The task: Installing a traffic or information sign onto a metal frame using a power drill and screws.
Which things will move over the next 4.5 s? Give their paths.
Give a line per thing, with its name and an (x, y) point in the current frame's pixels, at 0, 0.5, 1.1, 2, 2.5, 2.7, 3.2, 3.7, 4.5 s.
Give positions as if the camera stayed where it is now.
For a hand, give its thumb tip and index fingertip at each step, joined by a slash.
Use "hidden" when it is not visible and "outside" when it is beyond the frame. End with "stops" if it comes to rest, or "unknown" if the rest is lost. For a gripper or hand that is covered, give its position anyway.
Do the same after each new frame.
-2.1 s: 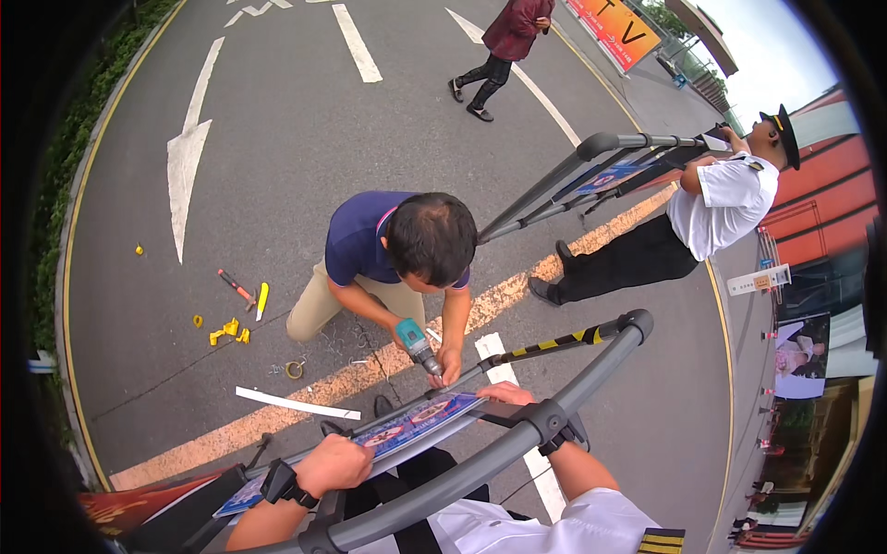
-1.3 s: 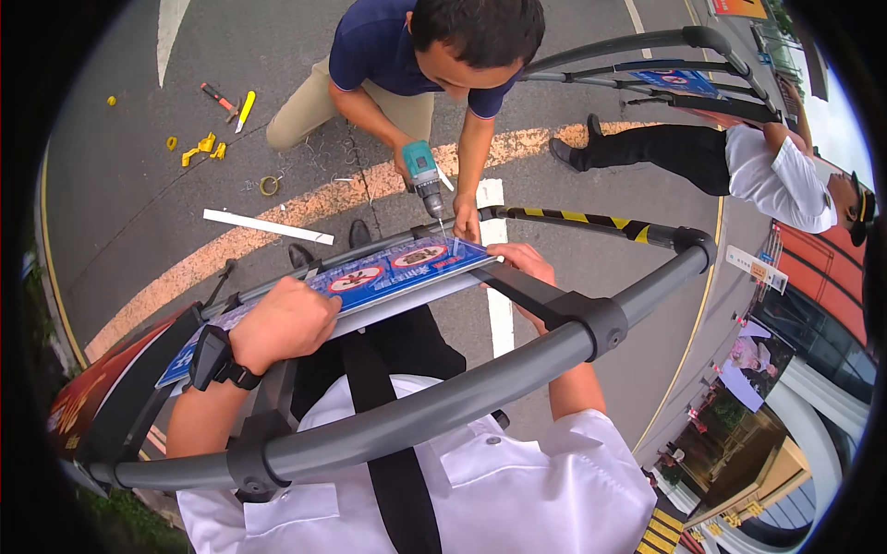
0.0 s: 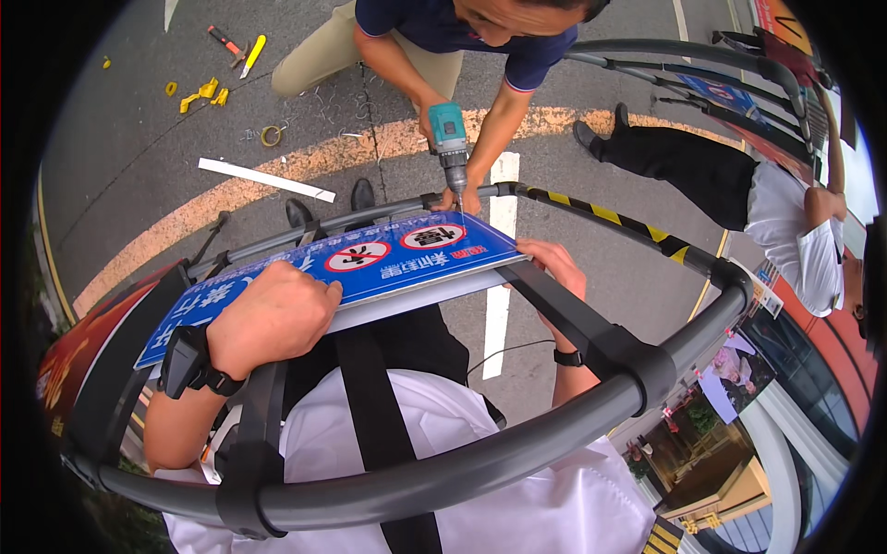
left hand: (326, 307)/(311, 306) (324, 309)/(313, 308) (325, 310)/(317, 302) (321, 309)/(316, 301) (322, 310)/(321, 295) (320, 312)/(322, 294) (319, 311)/(323, 292) (318, 311)/(319, 296) (322, 310)/(319, 299)

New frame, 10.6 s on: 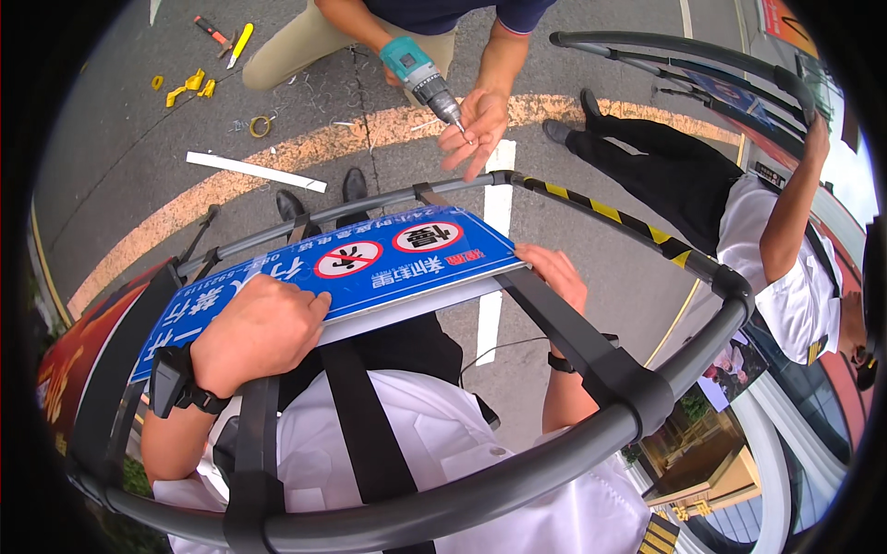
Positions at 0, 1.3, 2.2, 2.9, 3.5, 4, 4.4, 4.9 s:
blue traffic sign: (315, 276) (320, 273) (327, 279) (328, 278) (334, 279) stops

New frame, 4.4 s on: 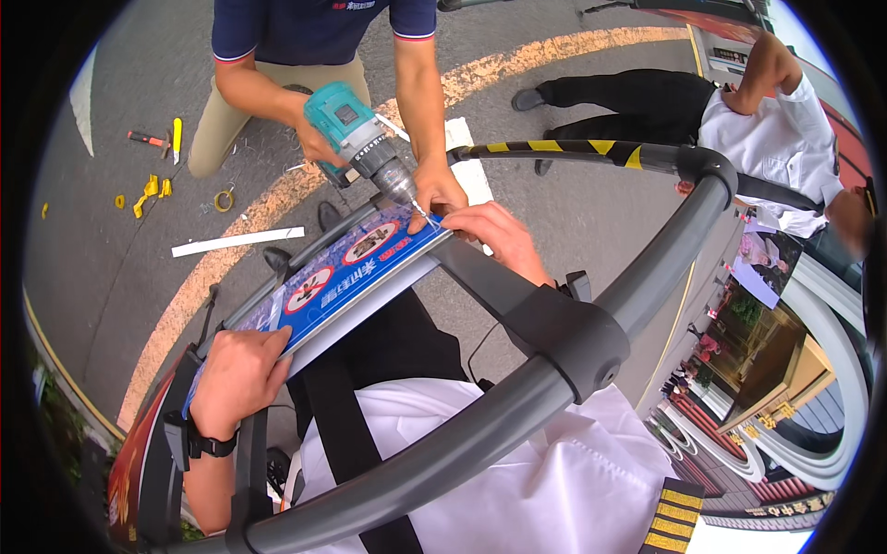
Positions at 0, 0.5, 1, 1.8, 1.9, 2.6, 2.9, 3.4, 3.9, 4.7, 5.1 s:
blue traffic sign: (291, 312) (291, 311) (291, 310) (292, 310) (292, 310) (288, 313) (283, 314) (285, 314) (287, 315) (276, 333) (277, 334)
left hand: (282, 364)/(284, 337) (282, 364)/(282, 336) (282, 364)/(282, 336) (282, 364)/(282, 334) (282, 363)/(282, 334) (285, 366)/(284, 339) (286, 365)/(285, 341) (286, 365)/(287, 339) (290, 351)/(285, 324) (245, 354)/(249, 333) (268, 421)/(258, 376)
right hand: (455, 257)/(446, 225) (454, 259)/(444, 225) (453, 260)/(445, 226) (453, 261)/(444, 226) (454, 260)/(444, 226) (453, 255)/(447, 225) (455, 254)/(450, 225) (457, 256)/(451, 225) (467, 247)/(464, 219) (475, 238)/(477, 213) (477, 246)/(481, 217)

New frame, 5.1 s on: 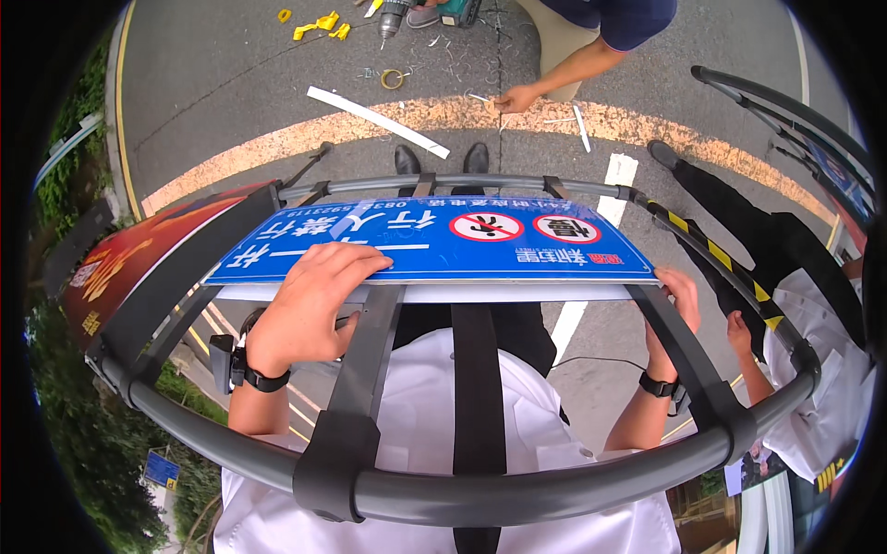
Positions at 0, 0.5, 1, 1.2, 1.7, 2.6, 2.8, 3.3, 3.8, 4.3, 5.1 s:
blue traffic sign: (430, 242) (426, 240) (426, 241) (423, 240) (425, 240) (422, 239) (420, 238) (419, 241) (411, 242) stops
left hand: (358, 318)/(383, 269) (357, 305)/(383, 266) (370, 296)/(386, 262) (363, 301)/(384, 262) (378, 300)/(397, 261) (366, 301)/(374, 263) (365, 299)/(372, 263) (370, 297)/(374, 263) (369, 301)/(375, 264) (376, 303)/(382, 265) (382, 308)/(379, 268)
right hand: (635, 293)/(656, 274) (634, 295)/(658, 274) (637, 296)/(660, 275) (638, 289)/(659, 272) (641, 294)/(668, 273) (635, 292)/(663, 269) (633, 292)/(662, 267) (637, 306)/(680, 298) (520, 293)/(537, 262) (525, 283)/(538, 253) (520, 290)/(526, 260)

